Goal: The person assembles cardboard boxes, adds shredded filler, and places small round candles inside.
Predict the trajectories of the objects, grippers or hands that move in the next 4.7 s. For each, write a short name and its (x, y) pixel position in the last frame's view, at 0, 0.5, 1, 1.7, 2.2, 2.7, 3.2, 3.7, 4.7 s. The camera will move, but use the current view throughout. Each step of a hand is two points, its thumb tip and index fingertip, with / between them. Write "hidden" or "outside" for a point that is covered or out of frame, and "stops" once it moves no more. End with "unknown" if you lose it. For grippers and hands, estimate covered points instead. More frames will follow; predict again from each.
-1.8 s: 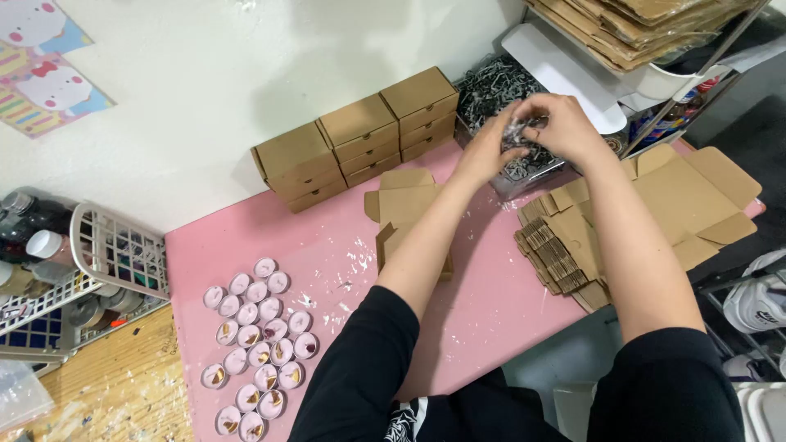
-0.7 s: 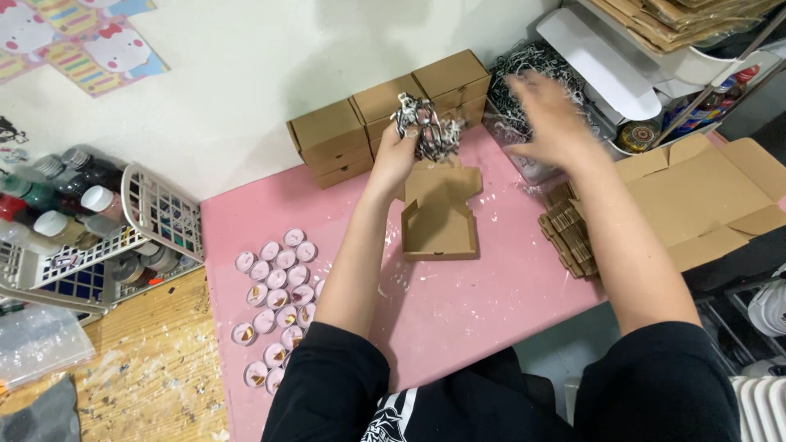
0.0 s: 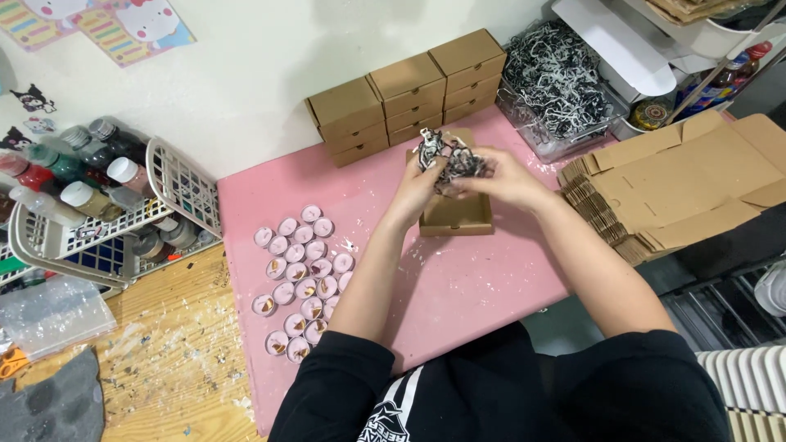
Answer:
bunch of black and white shredded paper: (450, 160) (456, 209) (446, 209) (458, 204) (465, 201) (454, 214) (462, 208) (467, 209) (449, 222)
left hand: (444, 153)/(453, 152) (441, 214)/(438, 180) (415, 220)/(420, 198) (445, 199)/(447, 184) (472, 228)/(471, 211) (434, 203)/(440, 195) (483, 247)/(475, 221) (469, 223)/(459, 205) (434, 212)/(412, 193)
right hand: (461, 186)/(454, 160) (488, 208)/(479, 183) (475, 194)/(470, 179) (492, 189)/(488, 175) (489, 203)/(492, 192) (487, 201)/(484, 188) (498, 194)/(478, 187) (527, 168)/(517, 156) (555, 139)/(558, 113)

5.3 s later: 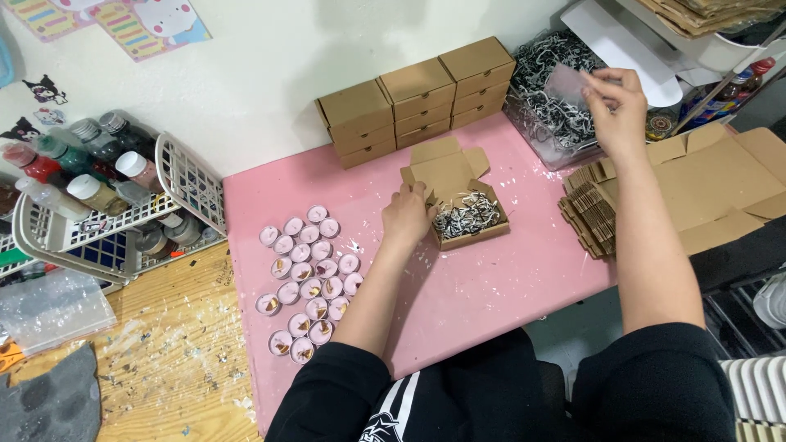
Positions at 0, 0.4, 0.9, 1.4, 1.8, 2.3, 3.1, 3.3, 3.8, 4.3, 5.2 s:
small clear plastic bag: (569, 85) (490, 129) (439, 166) (427, 205) (404, 228) (404, 255) (367, 219) (350, 205) (352, 221) (390, 238) (427, 198)
round pink tealight candle: (349, 263) (349, 263) (349, 263) (349, 263) (349, 263) (349, 263) (349, 263) (349, 263) (368, 262) (398, 194) (428, 200)
left hand: (437, 213)/(421, 192) (450, 183)/(440, 168) (421, 179)/(414, 175) (435, 206)/(431, 197) (414, 218)/(412, 207) (420, 225)/(421, 215) (377, 191)/(368, 188) (368, 186)/(357, 183) (374, 192)/(366, 189) (406, 227)/(407, 220) (416, 183)/(413, 180)
right hand: (584, 93)/(581, 78) (515, 135)/(520, 130) (464, 177)/(463, 180) (442, 214)/(442, 211) (430, 226)/(425, 191) (437, 229)/(438, 226) (414, 253)/(411, 247) (386, 277)/(376, 262) (383, 275)/(372, 250) (430, 203)/(406, 180) (462, 205)/(457, 203)

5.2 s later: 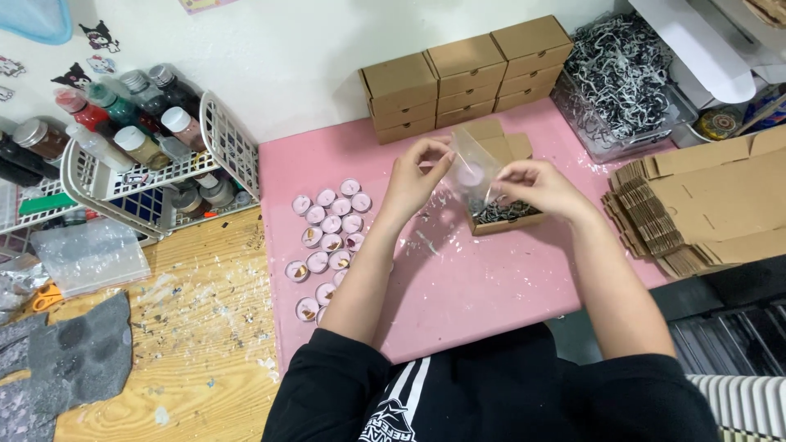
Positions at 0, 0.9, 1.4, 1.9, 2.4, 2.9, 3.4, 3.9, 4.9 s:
small clear plastic bag: (473, 172) (504, 191) (501, 188) (509, 197) (509, 197) (509, 197) (509, 197) (509, 197) hidden
round pink tealight candle: (470, 176) (509, 192) (507, 194) (507, 194) (507, 194) (507, 194) (507, 194) hidden hidden
left hand: (452, 159)/(449, 156) (476, 193)/(467, 196) (467, 200)/(444, 173) (492, 228)/(457, 173) (484, 236)/(469, 175) (491, 228)/(455, 162) (487, 226)/(454, 167) (490, 225)/(457, 168) (473, 200)/(464, 183)
right hand: (497, 187)/(491, 185) (534, 183)/(538, 169) (547, 178)/(539, 166) (532, 185)/(539, 157) (538, 180)/(529, 178) (542, 180)/(537, 162) (512, 204)/(541, 159) (539, 189)/(535, 161) (521, 203)/(514, 187)

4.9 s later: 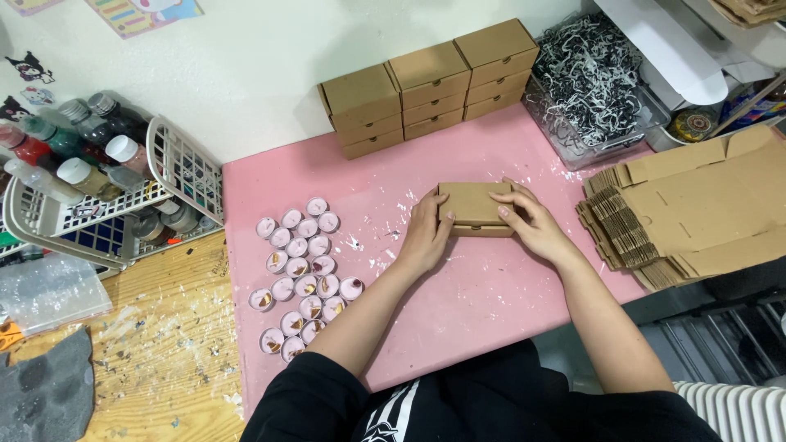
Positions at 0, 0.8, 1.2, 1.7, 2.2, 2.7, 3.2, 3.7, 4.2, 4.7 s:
brown cardboard box: (475, 207) (477, 199) (459, 186) (286, 147) (321, 145) (314, 142) (310, 148) stops
brown cardboard box: (700, 199) (700, 199) (700, 199) (700, 199) (700, 199) (694, 201) (705, 198) (709, 196) (710, 193) (737, 190)
left hand: (451, 212)/(442, 194) (471, 233)/(438, 181) (457, 218)/(423, 164) (293, 176)/(252, 141) (313, 169)/(298, 150) (337, 156)/(282, 133) (541, 200)/(535, 154) (581, 224)/(598, 193) (578, 237)/(601, 194) (584, 233)/(591, 197)
right hand: (500, 212)/(492, 196) (510, 197)/(515, 175) (520, 187)/(509, 173) (588, 172)/(590, 152) (610, 186)/(623, 175) (606, 189)/(615, 181) (615, 194)/(609, 189) (609, 204)/(606, 194) (607, 208)/(604, 196) (638, 191)/(641, 177)

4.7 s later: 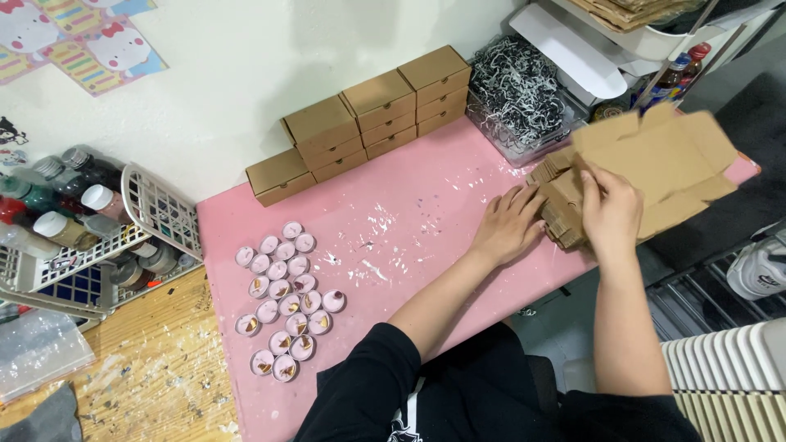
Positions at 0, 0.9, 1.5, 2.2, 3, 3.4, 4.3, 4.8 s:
brown cardboard box: (651, 166) (413, 218) (409, 221) (423, 220) (428, 217) stops
left hand: (541, 225)/(542, 192) (375, 211)/(370, 201) (394, 278)/(376, 200) (428, 267)/(396, 208) (423, 263)/(401, 211) (423, 251)/(413, 226) (423, 257)/(411, 245) (437, 221)/(412, 185)
right hand: (578, 179)/(578, 167) (420, 286)/(408, 266) (449, 251)/(437, 190) (431, 250)/(429, 194) (454, 202)/(433, 196) (446, 224)/(444, 205) (439, 254)/(448, 247) (510, 149)/(512, 130)

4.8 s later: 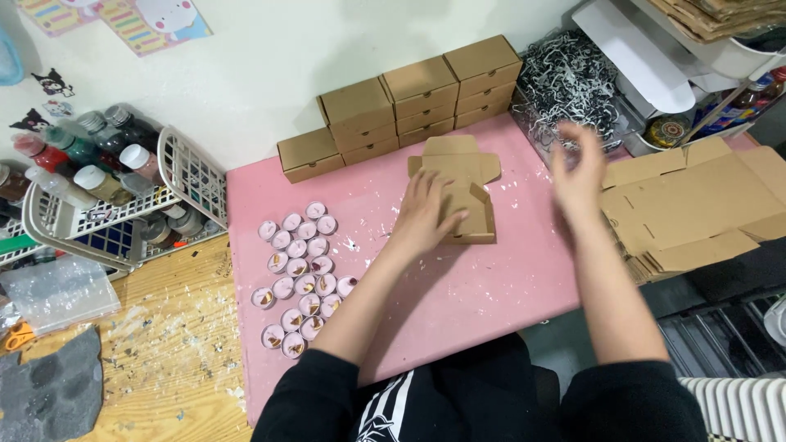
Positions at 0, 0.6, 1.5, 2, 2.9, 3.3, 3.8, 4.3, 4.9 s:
bunch of black and white shredded paper: hidden (556, 110) (567, 98) (554, 97) (456, 134) (439, 168) (464, 183) (462, 211) (456, 212)
left hand: (466, 216)/(445, 175) (548, 129)/(535, 90) (560, 106)/(559, 85) (528, 89)/(540, 77) (440, 123)/(454, 132) (424, 149)/(439, 153) (445, 172)/(453, 169) (444, 215)/(450, 180) (410, 209)/(418, 208)
right hand: (556, 150)/(562, 129) (570, 109)/(568, 99) (573, 115)/(577, 95) (596, 127)/(592, 119) (502, 160)/(505, 72) (486, 156)/(481, 124) (481, 198)/(476, 190) (480, 210)/(469, 192) (479, 201)/(468, 189)

